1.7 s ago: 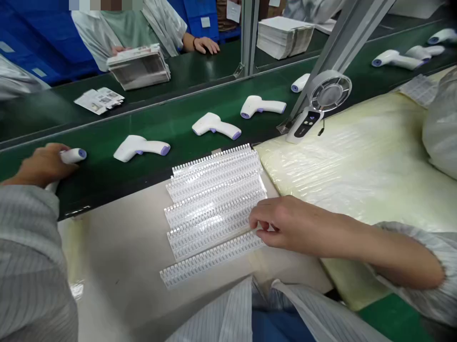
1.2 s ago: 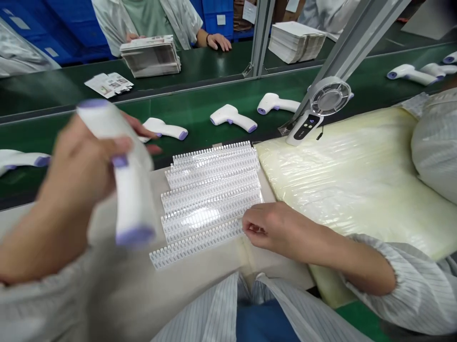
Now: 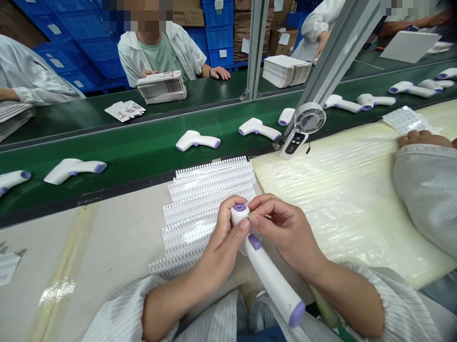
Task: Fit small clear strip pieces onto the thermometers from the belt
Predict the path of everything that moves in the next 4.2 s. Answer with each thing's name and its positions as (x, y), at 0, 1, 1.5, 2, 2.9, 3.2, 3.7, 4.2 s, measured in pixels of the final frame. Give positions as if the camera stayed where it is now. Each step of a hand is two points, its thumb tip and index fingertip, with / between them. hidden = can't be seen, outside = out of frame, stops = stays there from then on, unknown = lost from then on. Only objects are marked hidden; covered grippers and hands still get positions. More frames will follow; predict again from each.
white and purple thermometer: (264, 261) (166, 148) (261, 116) stops
white and purple thermometer: (11, 181) (11, 181) (49, 172) (93, 162) (263, 272) (266, 272) (245, 255) (155, 152)
left hand: (245, 216)/(245, 205) (122, 167)/(118, 152) unknown
right hand: (247, 219)/(252, 222) (199, 169)/(195, 163) (207, 177)/(208, 174) (241, 237)/(240, 246) (248, 220)/(253, 223) (248, 219)/(254, 223) (248, 225)/(241, 219) (175, 163)/(177, 158)

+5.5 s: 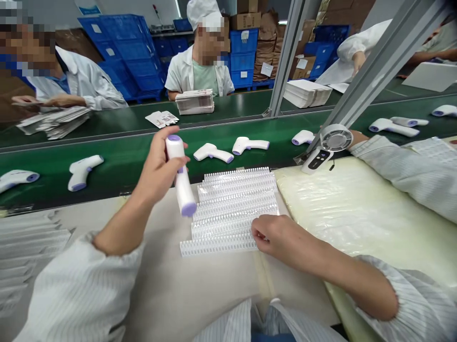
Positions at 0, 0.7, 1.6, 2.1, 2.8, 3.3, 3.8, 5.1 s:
white and purple thermometer: (181, 177) (288, 257) (293, 256) (290, 258) (223, 141) (316, 131) stops
white and purple thermometer: (83, 170) (83, 170) (83, 170) (83, 170) (83, 170) (169, 153) (215, 212) (287, 266)
left hand: (184, 158)/(177, 129) (268, 217)/(258, 191) (268, 213)/(258, 189) (267, 214)/(264, 201) (176, 141)/(170, 133) (170, 135)/(158, 124) (216, 179)/(206, 162) (263, 214)/(261, 206)
right hand: (264, 237)/(269, 248) (270, 211)/(272, 215) (270, 212)/(274, 219) (274, 209)/(285, 216) (231, 155)/(227, 148) (253, 213)/(250, 221) (265, 240)/(267, 253) (265, 217)/(270, 224)

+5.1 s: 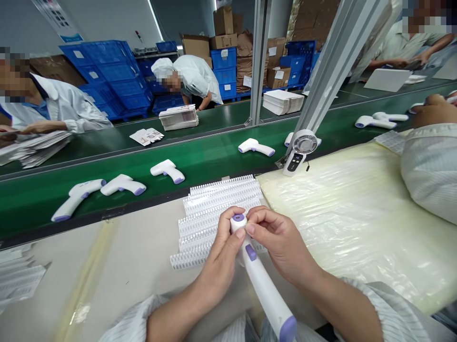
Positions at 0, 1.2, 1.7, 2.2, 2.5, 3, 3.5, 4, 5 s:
white and purple thermometer: (260, 273) (225, 152) (275, 140) stops
white and purple thermometer: (77, 195) (111, 190) (174, 219) (243, 277) (257, 270) (261, 265) (261, 266) (174, 185) (250, 146)
left hand: (242, 223)/(243, 215) (127, 178)/(121, 170) (183, 191)/(173, 162) (246, 228)/(238, 210) (250, 230)/(243, 210) (245, 224)/(244, 206) (240, 224)/(244, 211) (159, 190)/(152, 175) (170, 209)/(173, 198)
right hand: (243, 226)/(249, 233) (234, 170)/(232, 160) (246, 243)/(247, 252) (248, 224)/(252, 227) (246, 224)/(251, 228) (246, 224)/(251, 228) (245, 222)/(258, 216) (204, 192)/(201, 185) (253, 247)/(247, 248)

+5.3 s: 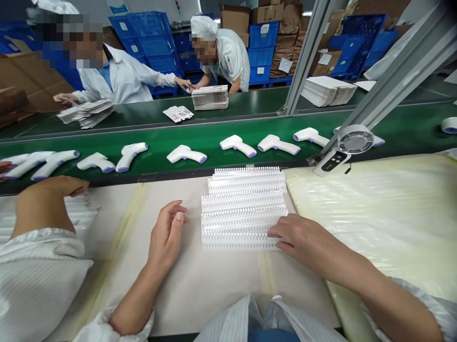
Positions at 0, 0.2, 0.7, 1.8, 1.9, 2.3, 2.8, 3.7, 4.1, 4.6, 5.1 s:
white and purple thermometer: (130, 155) (130, 155) (130, 155) (130, 155) (130, 155) (130, 155) (130, 155) (130, 155) (221, 145) (297, 223) (299, 228)
left hand: (180, 210)/(181, 201) (191, 207)/(190, 196) (192, 195)/(190, 185) (205, 193)/(194, 178) (204, 192)/(193, 178) (205, 189)/(198, 180) (204, 191)/(196, 179) (247, 243)/(256, 237) (235, 137)/(234, 131) (295, 203)/(291, 185) (285, 205)/(282, 186)
right hand: (280, 240)/(272, 246) (279, 237)/(273, 243) (292, 189)/(284, 180) (292, 196)/(289, 176) (291, 195)/(289, 177) (291, 192)/(290, 172) (293, 196)/(292, 172) (270, 240)/(268, 248) (289, 201)/(291, 204) (321, 183)/(319, 193) (285, 193)/(289, 198)

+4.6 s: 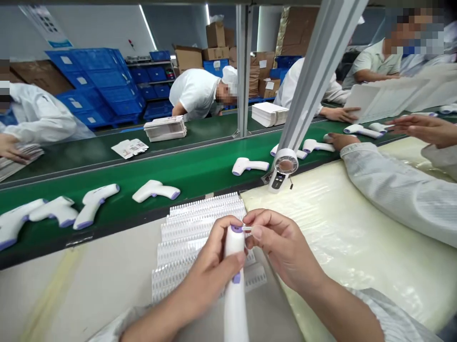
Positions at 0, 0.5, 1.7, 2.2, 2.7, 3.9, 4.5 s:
white and purple thermometer: (235, 280) (215, 295) (228, 287) (215, 171) (236, 165) stops
white and purple thermometer: (94, 202) (94, 202) (94, 202) (94, 202) hidden (208, 286) (215, 281)
left hand: (239, 248)/(238, 224) (234, 249)/(233, 223) (228, 235)/(234, 226) (190, 172)/(186, 157) unknown
right hand: (250, 228)/(254, 235) (229, 237)/(234, 241) (227, 236)/(237, 237) (232, 186)/(229, 181) (234, 215)/(230, 212) (217, 240)/(220, 243) (215, 238)/(221, 241)

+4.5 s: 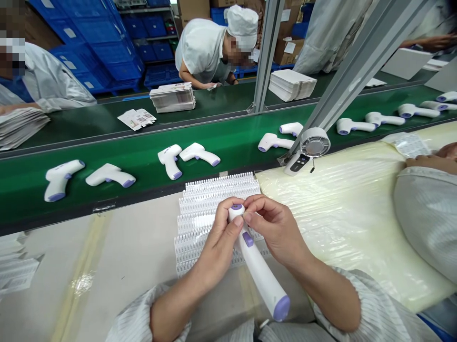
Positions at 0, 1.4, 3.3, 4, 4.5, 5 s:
white and purple thermometer: (256, 258) (287, 133) (287, 133) (287, 133) hidden hidden
white and purple thermometer: (170, 160) (183, 223) (216, 176) (245, 147) stops
white and purple thermometer: (61, 177) (61, 177) (61, 177) (169, 159) (206, 227) (183, 244)
left hand: (240, 213)/(242, 206) (196, 190)/(187, 163) (193, 149)/(190, 131) (159, 142)/(153, 132) (201, 199)/(192, 176) (196, 201)/(187, 175)
right hand: (240, 215)/(246, 218) (243, 254)/(240, 260) (232, 186)/(227, 176) (237, 215)/(236, 216) (225, 272)/(209, 224) (242, 256)/(239, 265)

